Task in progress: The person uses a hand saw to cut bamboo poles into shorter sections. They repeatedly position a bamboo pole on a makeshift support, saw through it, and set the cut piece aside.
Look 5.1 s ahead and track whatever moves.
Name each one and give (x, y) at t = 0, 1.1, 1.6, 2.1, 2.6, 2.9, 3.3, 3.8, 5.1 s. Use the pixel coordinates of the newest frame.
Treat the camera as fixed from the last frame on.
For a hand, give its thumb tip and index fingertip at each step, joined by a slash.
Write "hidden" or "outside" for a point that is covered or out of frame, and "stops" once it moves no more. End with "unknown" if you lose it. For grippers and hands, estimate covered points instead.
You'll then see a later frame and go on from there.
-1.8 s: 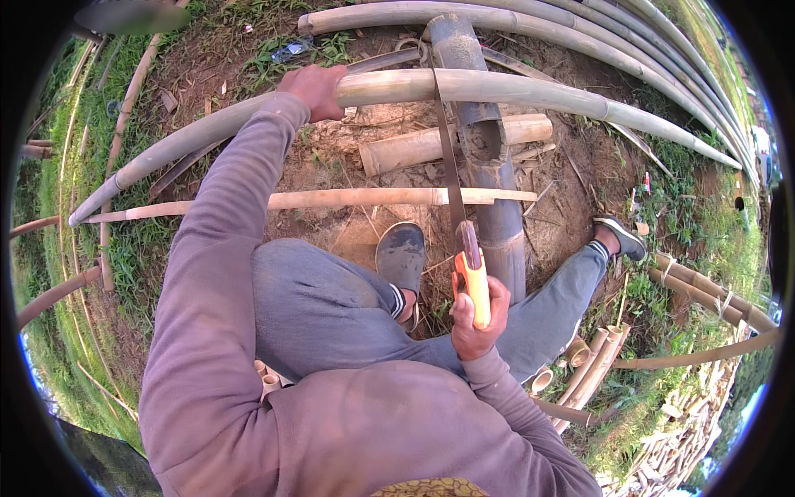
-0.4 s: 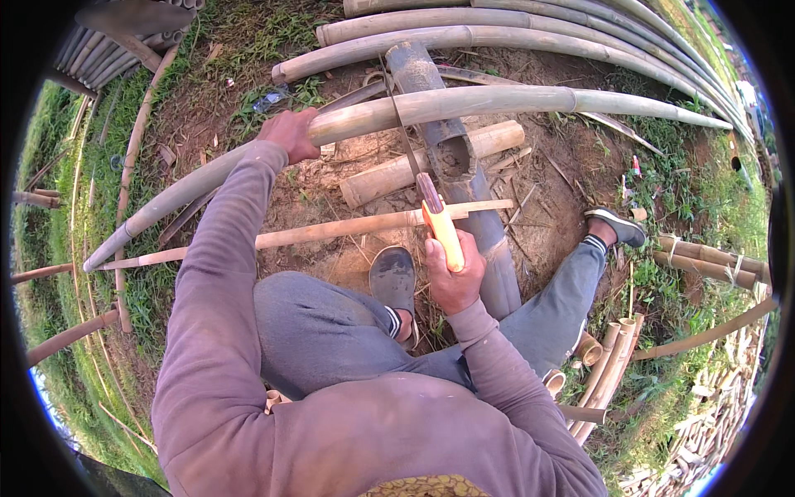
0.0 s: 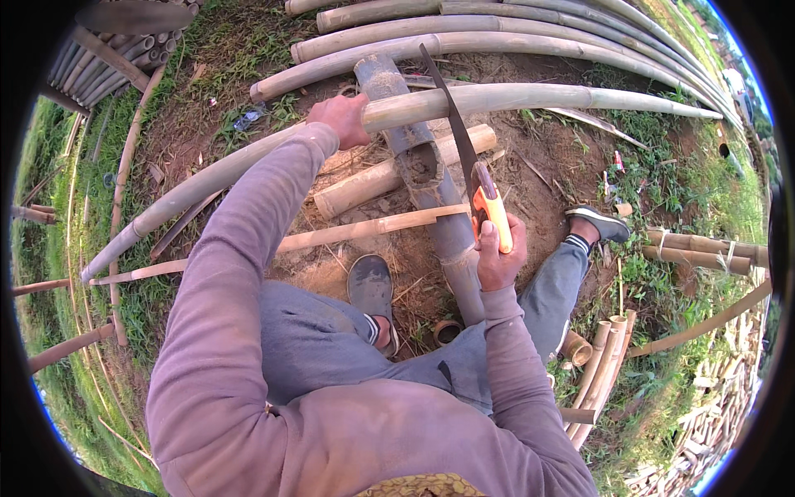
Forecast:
hand saw with orange handle: (477, 174) (482, 170) (486, 188) (507, 197) (497, 179) (494, 181) (498, 183) (495, 171) (483, 143)
long thick bamboo pole: (373, 117) (375, 121) (368, 134) (371, 133) (365, 129) (368, 131) (358, 137) (358, 137) (380, 132)
left hand: (360, 138)/(357, 112) (363, 142)/(363, 119) (361, 161)/(361, 126) (359, 155)/(352, 125) (355, 154)/(353, 122) (370, 149)/(354, 122) (439, 104)/(413, 113) (448, 102)/(410, 111) (384, 149)/(367, 105)
right hand: (482, 225)/(493, 214) (491, 217)/(502, 210) (499, 241)/(504, 233) (524, 256)/(523, 248) (510, 234)/(528, 211) (507, 233)/(522, 209) (514, 236)/(528, 212) (510, 223)/(525, 197) (496, 188)/(506, 167)

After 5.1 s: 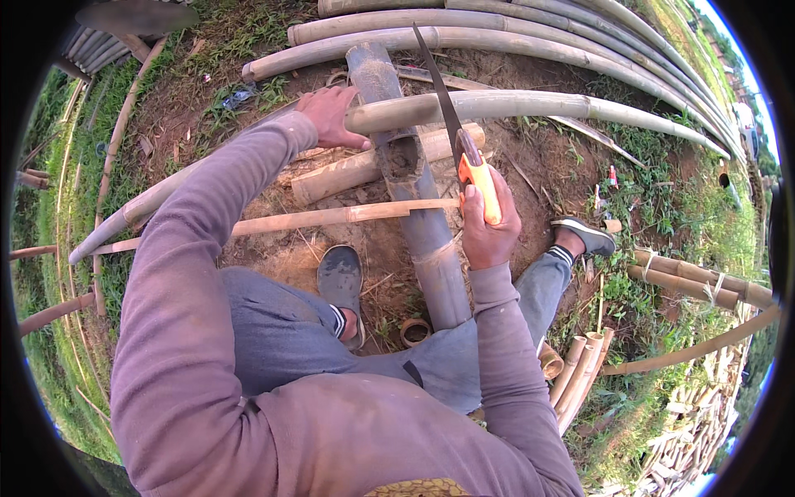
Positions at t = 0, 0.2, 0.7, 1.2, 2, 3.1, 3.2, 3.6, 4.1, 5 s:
hand saw with orange handle: (462, 139) (458, 136) (462, 148) (468, 193) (452, 125) (454, 142) (475, 215) (454, 136) (454, 130) (455, 139)
long thick bamboo pole: (360, 121) (332, 125) (333, 129) (333, 132) (331, 129) (331, 129) (330, 130) (330, 125) stops
left hand: (361, 139)/(350, 92) (308, 159)/(303, 121) (306, 153)/(301, 127) (306, 158)/(301, 128) (305, 151)/(298, 122) (303, 153)/(297, 123) (303, 154)/(297, 125) (302, 144)/(297, 115) (302, 151)/(297, 123) (305, 147)/(301, 116)
right hand: (472, 188)/(485, 167) (472, 184)/(487, 162) (482, 199)/(494, 178) (482, 241)/(495, 219) (476, 175)/(487, 157) (477, 184)/(487, 165) (488, 263)/(503, 237) (471, 179)/(485, 160) (467, 177)/(483, 158) (471, 187)/(487, 166)

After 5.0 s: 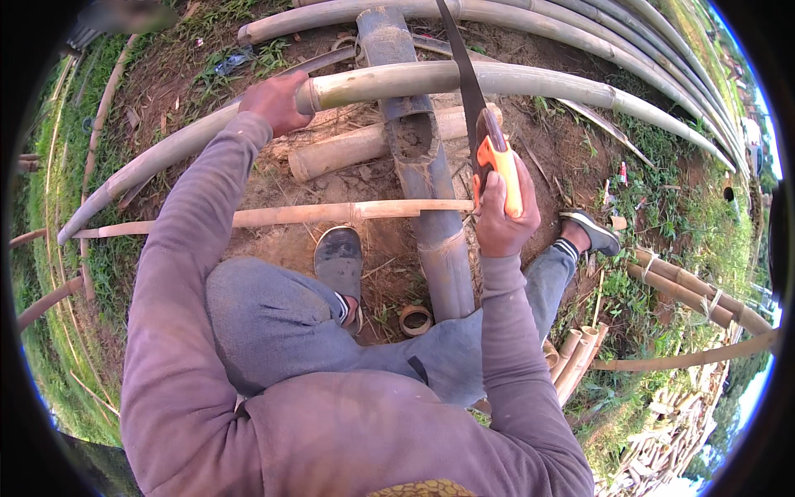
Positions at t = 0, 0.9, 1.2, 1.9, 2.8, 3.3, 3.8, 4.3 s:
hand saw with orange handle: (482, 122) (483, 173) (484, 173) (480, 165) (472, 156) (502, 227) (502, 241) (502, 241)
long thick bamboo pole: (335, 89) (334, 99) (332, 100) (332, 100) (320, 104) (208, 163) (205, 193) (223, 237)
left hand: (306, 117)/(303, 82) (304, 129)/(296, 89) (299, 128)/(299, 97) (298, 129)/(302, 94) (290, 136)/(290, 101) (324, 157)/(316, 116) (140, 187)/(155, 177) (157, 283)/(176, 262)
right hand: (493, 175)/(511, 154) (489, 240)/(512, 216) (495, 240)/(511, 216) (490, 227)/(508, 204) (490, 206)/(498, 187) (539, 188)/(539, 170) (574, 158)/(557, 149) (583, 44)/(572, 46)

